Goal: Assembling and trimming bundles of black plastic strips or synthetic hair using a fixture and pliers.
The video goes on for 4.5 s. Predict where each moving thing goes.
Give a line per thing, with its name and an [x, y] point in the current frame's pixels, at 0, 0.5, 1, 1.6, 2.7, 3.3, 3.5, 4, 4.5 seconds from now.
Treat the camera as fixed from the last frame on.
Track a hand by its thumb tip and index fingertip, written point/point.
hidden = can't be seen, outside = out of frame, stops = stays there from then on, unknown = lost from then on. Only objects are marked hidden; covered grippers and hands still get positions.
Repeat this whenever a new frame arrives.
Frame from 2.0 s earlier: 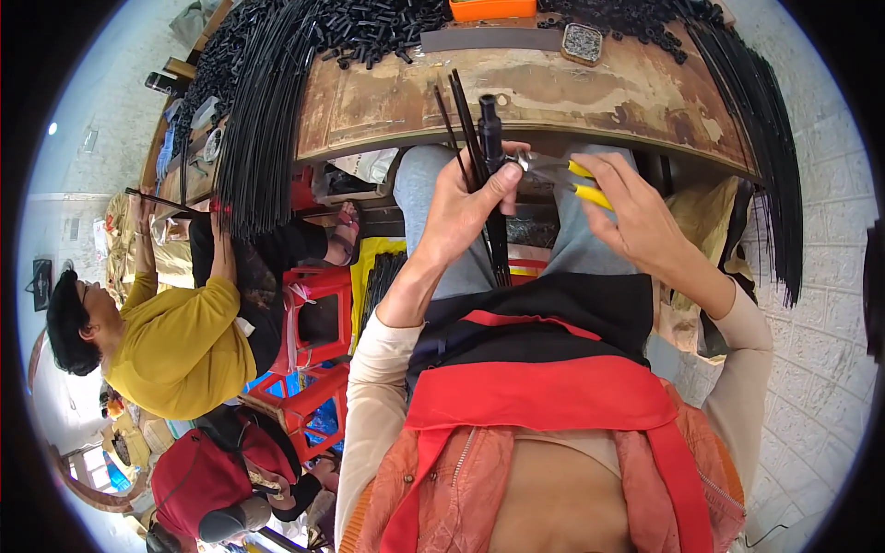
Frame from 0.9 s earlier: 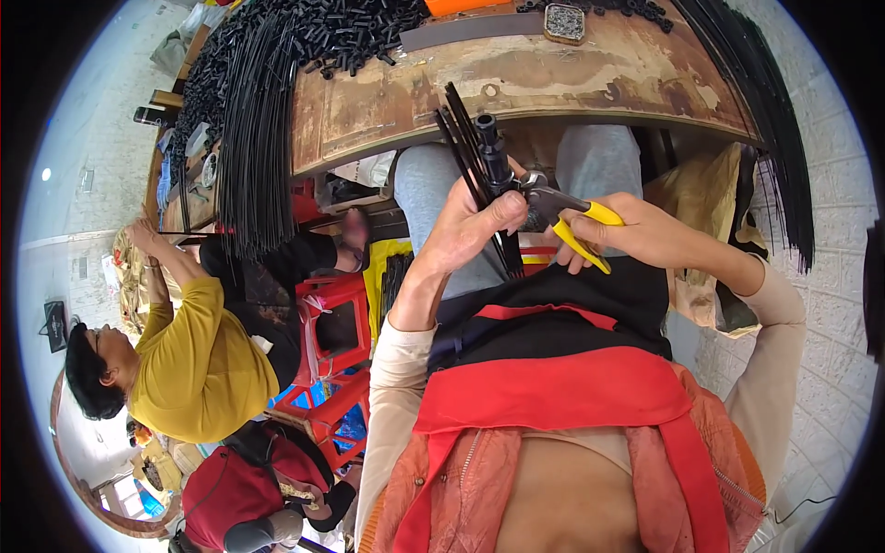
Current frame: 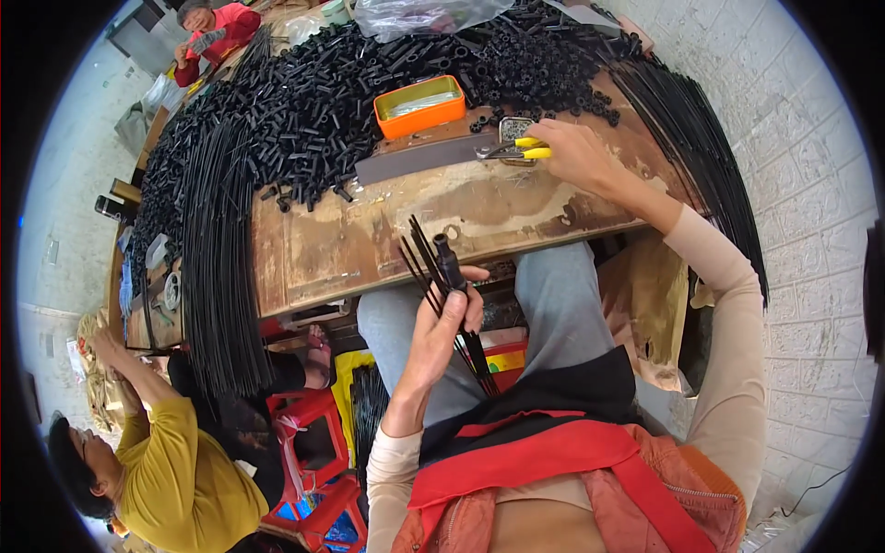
yellow-handled pliers: [517, 149] [515, 98] [535, 180] [540, 314] [543, 361] [546, 368] [547, 376] [561, 328] [545, 213]
black rib bundle with tubular hub: [451, 304] [450, 308] [446, 341] [461, 359] [462, 355] [460, 358] [460, 362] [474, 340] [286, 373]
left hand: [459, 293]/[480, 275] [461, 299]/[481, 291] [459, 330]/[477, 312] [454, 370]/[488, 309] [451, 363]/[498, 333] [446, 362]/[491, 331] [453, 369]/[485, 327] [467, 333]/[496, 311] [184, 409]/[201, 338]
right hand: [542, 153]/[532, 143] [519, 122]/[526, 125] [512, 200]/[506, 203] [500, 342]/[484, 336] [549, 374]/[551, 366] [547, 375]/[568, 379] [542, 378]/[563, 401] [571, 346]/[579, 324] [521, 326]/[507, 306]

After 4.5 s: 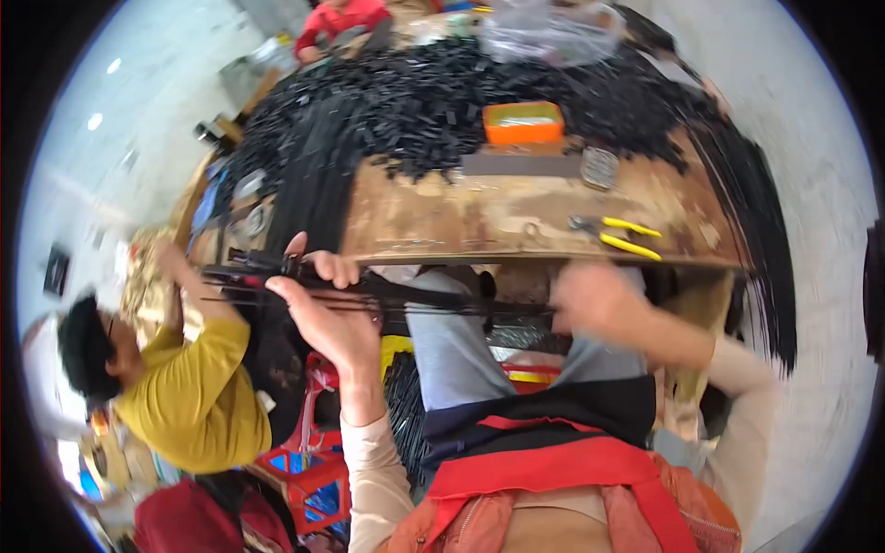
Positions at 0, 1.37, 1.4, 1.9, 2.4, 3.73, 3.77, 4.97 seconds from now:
black rib bundle with tubular hub: [366, 294] [573, 329] [572, 330] [548, 351] [540, 351] [567, 341] [569, 340] [548, 340]
left hand: [264, 286]/[305, 237] [586, 322]/[580, 306] [587, 319]/[580, 306] [570, 335]/[559, 322] [537, 343]/[527, 334] [580, 354]/[584, 343] [582, 350]/[586, 338] [548, 339]/[552, 329]
right hand: [572, 328]/[564, 306] [599, 309]/[590, 281] [600, 305]/[593, 277] [575, 328]/[587, 309] [546, 351]/[556, 326] [594, 346]/[612, 327] [598, 340]/[616, 323] [573, 153]/[566, 145]

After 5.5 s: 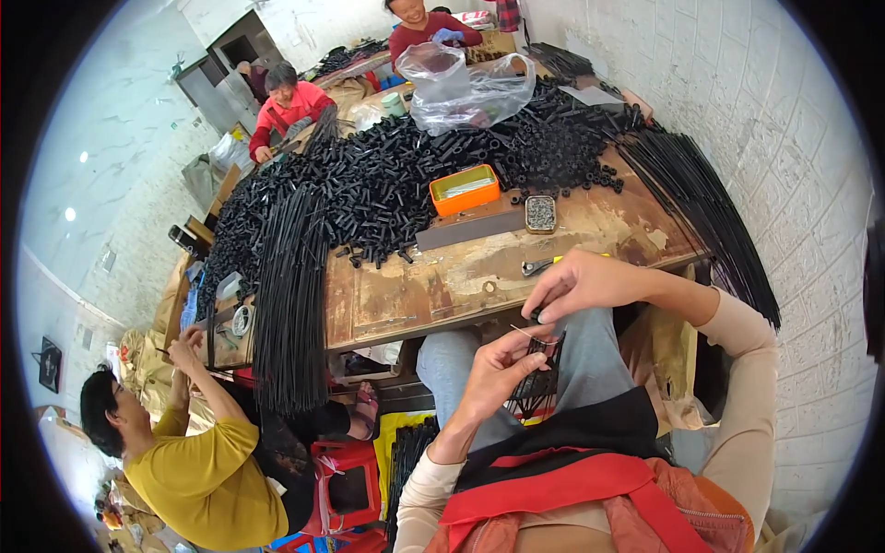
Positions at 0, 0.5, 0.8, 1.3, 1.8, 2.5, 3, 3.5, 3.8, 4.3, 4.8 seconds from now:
black rib bundle with tubular hub: [534, 376] [537, 386] [530, 382] [523, 365] [521, 365] [557, 364] [549, 372] [533, 350] [497, 349] [489, 355] [488, 356]
small black plastic cap: [536, 315] [540, 326] [532, 310] [522, 308] [520, 311] [564, 320] [559, 329] [537, 315] [470, 308] [455, 298] [454, 306]
left hand: [543, 357]/[548, 329] [541, 365]/[547, 330] [529, 348]/[534, 319] [520, 339]/[525, 318] [525, 334]/[525, 318] [549, 334]/[556, 324] [546, 338]/[548, 323] [541, 336]/[529, 318] [491, 332]/[466, 301] [471, 320]/[454, 292] [462, 323]/[448, 301]
right hand: [547, 322]/[529, 314] [550, 323]/[533, 318] [540, 310]/[529, 302] [530, 301]/[522, 298] [536, 311]/[527, 302] [576, 336]/[565, 312] [570, 340]/[554, 315] [545, 331]/[534, 310] [515, 347]/[509, 326] [487, 356]/[485, 354] [489, 358]/[487, 358]

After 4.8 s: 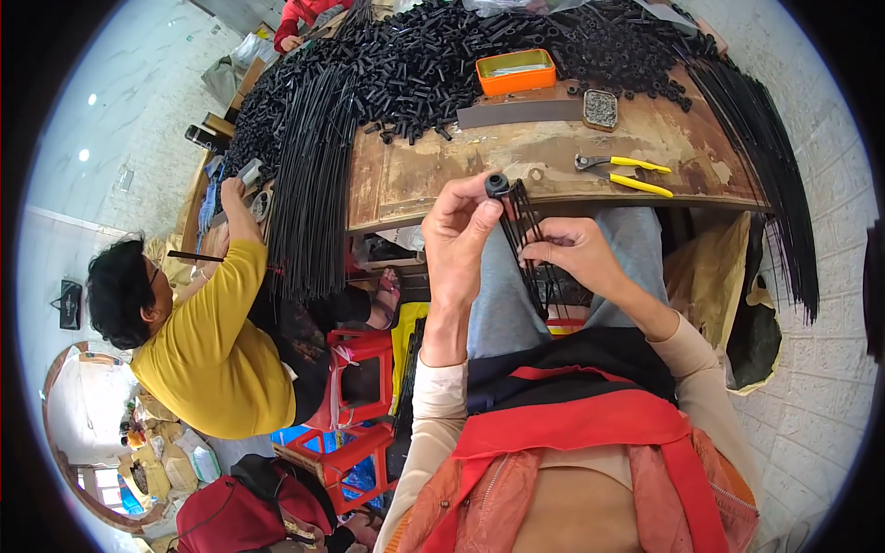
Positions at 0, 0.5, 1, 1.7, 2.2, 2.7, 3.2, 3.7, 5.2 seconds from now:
yellow-handled pliers: [619, 170] [619, 170] [619, 170] [619, 170] [611, 164] [593, 189] [596, 252] [602, 262] [606, 281]
black rib bundle with tubular hub: [528, 249] [525, 250] [525, 246] [523, 251] [537, 247] [536, 263] [537, 287] [543, 298] [545, 304]
small black plastic cap: [496, 184] [484, 177] [493, 171] [497, 177] [530, 211] [519, 228] [528, 252] [534, 262] [531, 272]
left hand: [505, 205]/[491, 178] [508, 195]/[487, 171] [504, 189]/[497, 163] [518, 188]/[512, 163] [546, 215]/[552, 205] [541, 231]/[535, 234] [547, 250]/[540, 253] [566, 272]/[564, 229] [561, 289]/[572, 258]
right hand: [528, 252]/[525, 252] [520, 247]/[518, 248] [519, 246]/[519, 246] [529, 244]/[525, 250] [622, 186]/[623, 164] [580, 231]/[575, 201] [583, 259]/[579, 217] [612, 258]/[586, 220] [620, 307]/[620, 270]

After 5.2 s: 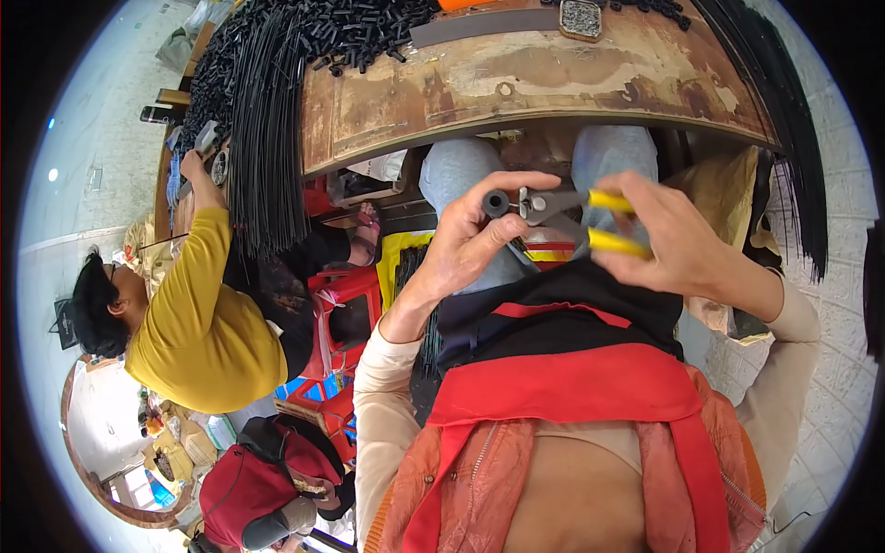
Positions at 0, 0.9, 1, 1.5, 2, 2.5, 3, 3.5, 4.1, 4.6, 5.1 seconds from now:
yellow-handled pliers: [586, 217] [567, 221] [561, 222] [573, 217] [575, 23] outside [562, 70] [557, 121] [574, 105] [577, 118] [570, 193]
black rib bundle with tubular hub: [514, 242] [501, 243] [499, 242] [507, 227] [502, 169] [507, 165] [485, 215] [501, 238] [507, 222] [503, 214] [495, 216]
small black plastic cap: [495, 203] [481, 212] [480, 215] [493, 206] [479, 142] [506, 147] [463, 157] [487, 174] [500, 166] [496, 158] [481, 161]
left hand: [530, 225]/[546, 184] [512, 228]/[521, 192] [512, 228]/[515, 205] [519, 223]/[509, 205] [486, 145]/[504, 120] [502, 149]/[524, 115] [454, 170]/[487, 122] [471, 184]/[514, 127] [495, 176]/[524, 120] [480, 162]/[519, 112] [459, 160]/[518, 173]
right hand: [608, 243]/[607, 199] [572, 237]/[578, 216] [571, 239]/[578, 221] [580, 244]/[593, 246] [603, 34]/[592, 22] [581, 9]/[584, 11] [539, 100]/[525, 100] [523, 165]/[513, 168] [534, 157]/[523, 159] [522, 154]/[524, 144] [585, 215]/[567, 188]

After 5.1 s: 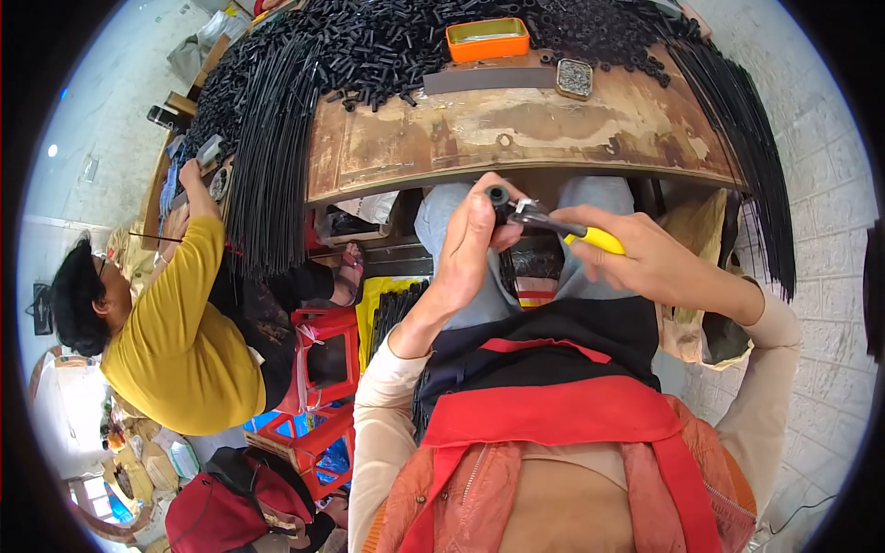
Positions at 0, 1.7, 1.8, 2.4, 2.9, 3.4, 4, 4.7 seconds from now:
yellow-handled pliers: [570, 228] [664, 138] stops
black rib bundle with tubular hub: [505, 246] [380, 246] hidden hidden hidden hidden hidden hidden
loose bunch of thin black ribs: hidden hidden hidden hidden [735, 123] [744, 148] [747, 145] [772, 82]
left hand: [481, 192]/[525, 210] [356, 189]/[387, 200] [384, 236]/[404, 248] [410, 277]/[410, 266] [407, 262]/[410, 256] [400, 265]/[404, 256] [400, 267]/[403, 258] [415, 233]/[419, 218]
right hand: [581, 248]/[564, 227] [692, 134]/[695, 133] [721, 140]/[723, 136] [729, 143]/[735, 140] [733, 140]/[739, 141] [729, 134]/[733, 145] [741, 137]/[743, 135] [755, 56]/[767, 69]

